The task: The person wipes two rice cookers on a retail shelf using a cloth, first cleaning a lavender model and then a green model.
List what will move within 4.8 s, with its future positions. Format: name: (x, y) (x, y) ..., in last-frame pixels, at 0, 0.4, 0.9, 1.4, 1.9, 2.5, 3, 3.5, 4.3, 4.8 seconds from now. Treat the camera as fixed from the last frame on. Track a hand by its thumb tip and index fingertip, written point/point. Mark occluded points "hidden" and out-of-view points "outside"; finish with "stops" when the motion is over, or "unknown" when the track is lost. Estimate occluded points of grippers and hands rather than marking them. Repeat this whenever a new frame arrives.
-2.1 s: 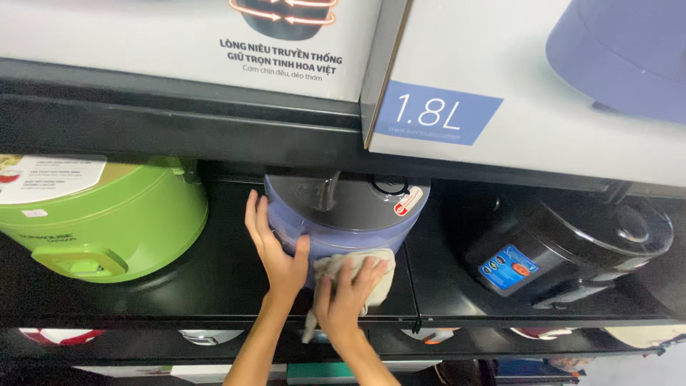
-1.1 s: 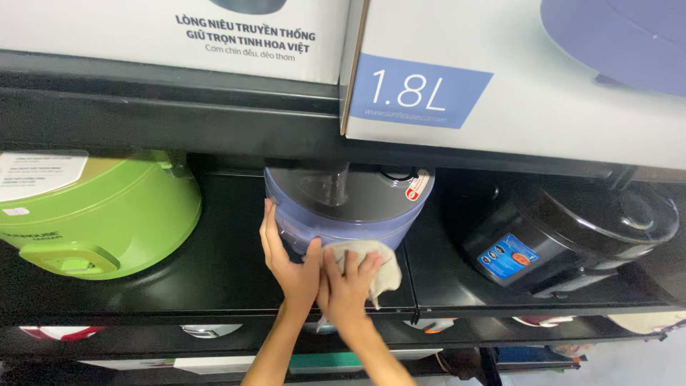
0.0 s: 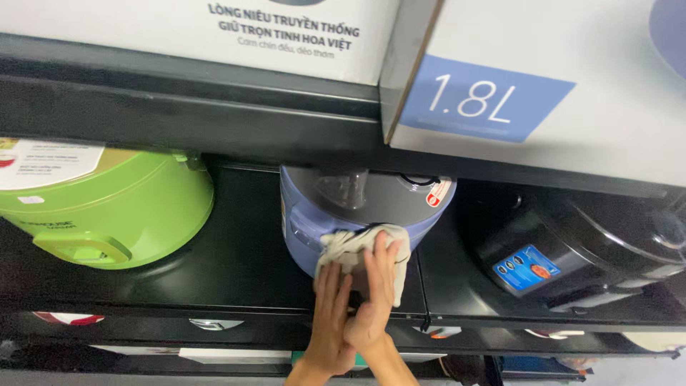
off-white cleaning cloth: (364, 257) (301, 263) (301, 216) (303, 260) (304, 238) (303, 226) (322, 282) (308, 230) (327, 213) (333, 272)
lavender rice cooker: (362, 217) (362, 217) (362, 223) (356, 219) (356, 221) (366, 226) (373, 229) (381, 230) (390, 228) (386, 226)
left hand: (354, 334)/(344, 274) (347, 296)/(303, 268) (323, 246)/(314, 219) (333, 274)/(311, 257) (336, 260)/(318, 232) (327, 242)/(316, 212) (355, 296)/(341, 279) (345, 249)/(329, 223) (351, 241)/(345, 210) (368, 288)/(356, 267)
right hand: (370, 300)/(368, 246) (346, 298)/(327, 273) (365, 243)/(378, 217) (368, 247)/(378, 224) (384, 241)/(391, 224) (401, 242)/(403, 213) (438, 229)/(429, 218) (436, 227)/(431, 210) (391, 244)/(419, 224) (403, 244)/(430, 224)

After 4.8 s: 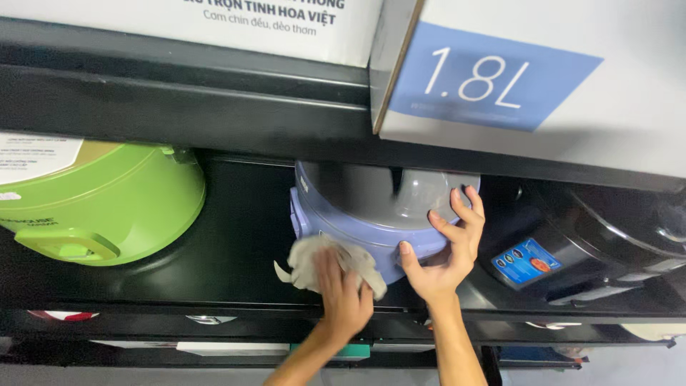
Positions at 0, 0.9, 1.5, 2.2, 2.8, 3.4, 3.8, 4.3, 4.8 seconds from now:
off-white cleaning cloth: (330, 267) (306, 243) (335, 270) (317, 259) (314, 265) (286, 253) (277, 230) (289, 248) (228, 252)
lavender rice cooker: (384, 220) (383, 223) (379, 220) (377, 220) (358, 219) (357, 217) (360, 215) (361, 205) (373, 188)
left hand: (366, 283)/(353, 261) (331, 247)/(295, 221) (372, 276)/(364, 252) (353, 264)/(324, 238) (347, 271)/(318, 246) (313, 262)/(300, 239) (296, 232)/(278, 207) (264, 251)/(278, 232) (183, 249)/(238, 229)
right hand: (402, 239)/(431, 218) (377, 235)/(391, 206) (407, 231)/(408, 200) (353, 225)/(379, 198) (410, 220)/(404, 203) (398, 221)/(403, 194) (392, 217)/(396, 194) (390, 234)/(411, 208) (216, 280)/(236, 248)

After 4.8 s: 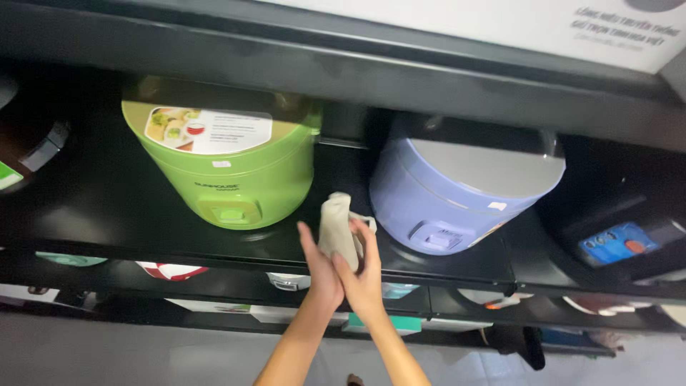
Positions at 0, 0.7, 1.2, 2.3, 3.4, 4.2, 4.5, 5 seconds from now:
off-white cleaning cloth: (342, 231) (352, 214) (359, 229) (367, 201) (363, 215) (361, 216) (365, 187) (362, 172)
left hand: (299, 226)/(341, 210) (318, 219)/(318, 207) (321, 223)/(312, 205) (327, 220)/(321, 211) (334, 218)/(325, 207) (335, 225)/(328, 207) stops
right hand: (339, 254)/(353, 226) (322, 223)/(336, 195) (333, 218)/(342, 209) (338, 192)/(348, 167) (332, 223)/(335, 188) (332, 225)/(334, 192) (334, 184)/(342, 156) (334, 166)/(343, 142)

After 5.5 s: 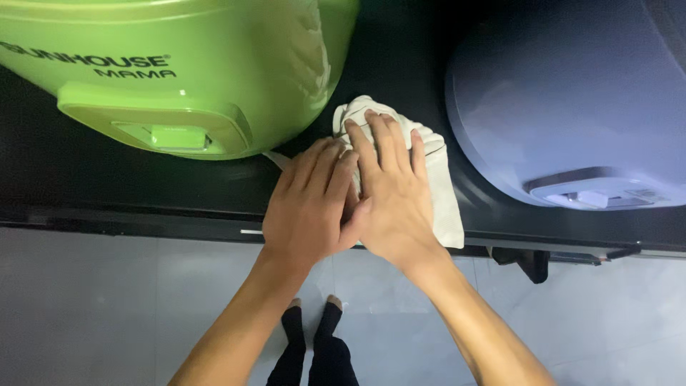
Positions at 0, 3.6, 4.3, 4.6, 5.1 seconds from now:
off-white cleaning cloth: (401, 169) (403, 81) (397, 138) (408, 109) (404, 85)
left hand: (366, 197)/(349, 150) (398, 195)/(368, 122) (380, 198)/(351, 129) (388, 199)/(356, 125) (393, 206)/(350, 130)
right hand: (347, 184)/(353, 122) (349, 52)/(365, 12) (346, 134)/(361, 74) (355, 94)/(373, 44) (353, 62)/(378, 11)

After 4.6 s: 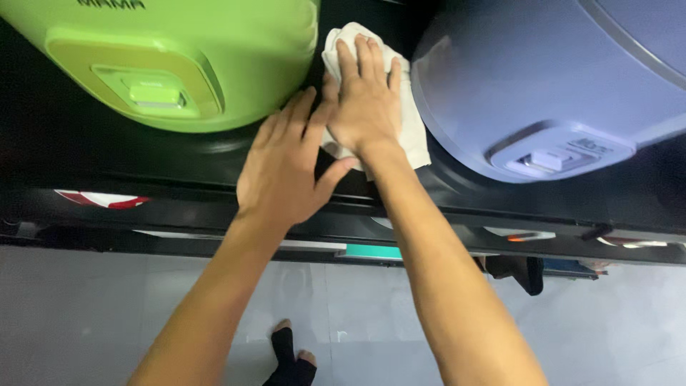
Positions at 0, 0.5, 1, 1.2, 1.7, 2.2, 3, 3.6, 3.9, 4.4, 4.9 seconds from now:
off-white cleaning cloth: (375, 96) (371, 77) (370, 138) (360, 128) (293, 97) (123, 79) (239, 94) (135, 98) (130, 59) (239, 147) (216, 178)
left hand: (354, 161)/(325, 98) (357, 165)/(320, 102) (336, 158)/(310, 85) (286, 161)/(266, 79) outside unknown
right hand: (329, 83)/(344, 43) (327, 57)/(347, 17) (315, 126)/(327, 73) (309, 101)/(320, 58) (366, 56)/(370, 18) (140, 44)/outside (252, 11)/outside (87, 110)/(71, 32) (81, 118)/(80, 45) (216, 159)/(290, 135) (186, 182)/(248, 158)

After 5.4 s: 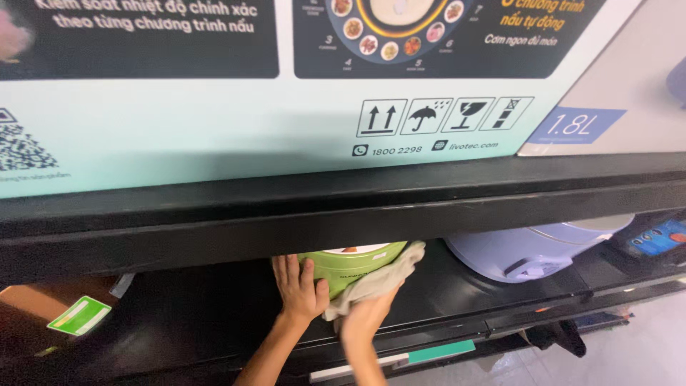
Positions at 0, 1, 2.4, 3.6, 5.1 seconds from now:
off-white cleaning cloth: (375, 281) (356, 293) (324, 297) (333, 306) (322, 260)
left hand: (324, 281)/(308, 261) (322, 278)/(310, 255) (309, 348)/(298, 309) (359, 317)/(356, 304) (360, 276)/(329, 256)
right hand: (370, 281)/(404, 262) (335, 307)/(352, 282) (312, 315)/(308, 284) (437, 250)/(454, 226) (422, 235)/(407, 211)

